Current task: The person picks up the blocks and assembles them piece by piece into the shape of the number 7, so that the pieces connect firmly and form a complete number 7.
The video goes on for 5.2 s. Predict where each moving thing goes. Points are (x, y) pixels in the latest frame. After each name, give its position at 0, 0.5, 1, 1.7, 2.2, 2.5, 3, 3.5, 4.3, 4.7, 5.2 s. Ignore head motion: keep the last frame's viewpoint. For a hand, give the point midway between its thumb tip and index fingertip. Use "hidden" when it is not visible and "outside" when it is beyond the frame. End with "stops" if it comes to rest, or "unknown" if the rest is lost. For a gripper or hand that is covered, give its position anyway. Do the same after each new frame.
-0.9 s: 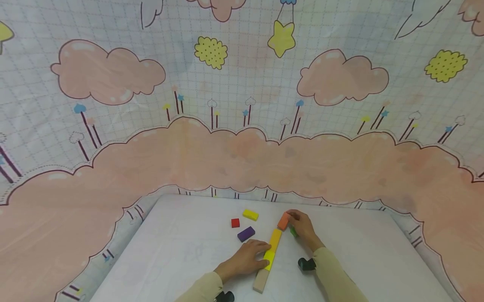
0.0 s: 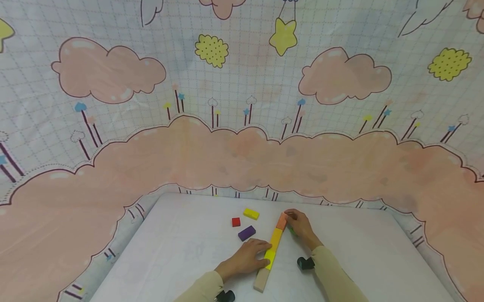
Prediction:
right hand: (280, 215) (279, 217) (279, 219) (279, 220) (279, 220) (278, 221) (279, 220) (284, 213) (293, 217) (293, 224) (295, 227)

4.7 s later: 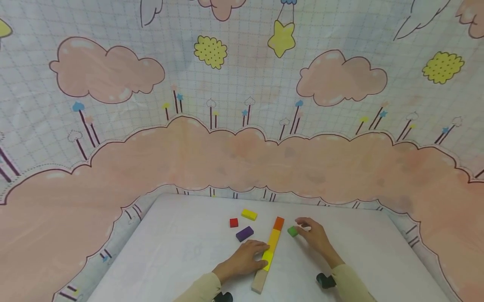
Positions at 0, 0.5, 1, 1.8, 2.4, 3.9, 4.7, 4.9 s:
green cube block: (293, 231) (293, 231) (293, 231) (292, 233) (292, 233) (289, 221) (286, 214) (285, 213)
right hand: (291, 224) (292, 227) (291, 228) (291, 231) (290, 233) (288, 221) (283, 214) (283, 213)

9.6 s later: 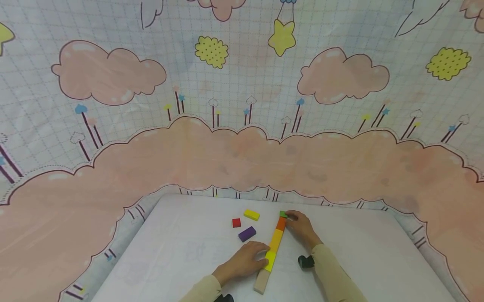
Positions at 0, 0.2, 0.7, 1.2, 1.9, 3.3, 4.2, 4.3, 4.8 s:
purple rectangular block: (247, 234) (247, 234) (247, 234) (247, 234) (247, 234) (246, 236) (245, 227) (245, 226) (247, 216)
left hand: (265, 256) (261, 254) (250, 241) (237, 235) (236, 236) (235, 238) (234, 230) (234, 228) (236, 218)

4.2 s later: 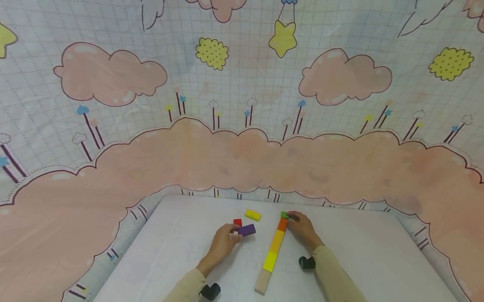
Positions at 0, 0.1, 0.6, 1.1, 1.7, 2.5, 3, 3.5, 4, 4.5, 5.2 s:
purple rectangular block: (247, 230) (247, 229) (249, 219) (253, 216) (257, 212) (263, 212) (267, 213) (270, 213) (271, 216) stops
left hand: (236, 233) (236, 231) (238, 220) (242, 217) (246, 212) (253, 211) (257, 211) (260, 212) stops

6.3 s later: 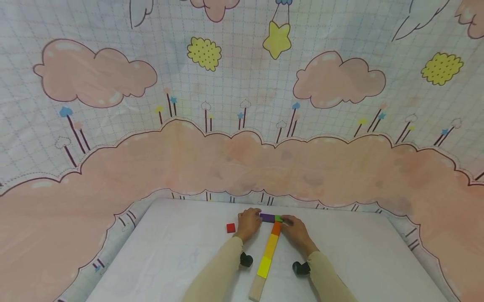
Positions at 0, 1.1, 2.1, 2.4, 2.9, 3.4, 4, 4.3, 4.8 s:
left hand: (257, 215) (255, 211) (244, 207) (239, 207) (236, 210) (237, 216) (238, 218) stops

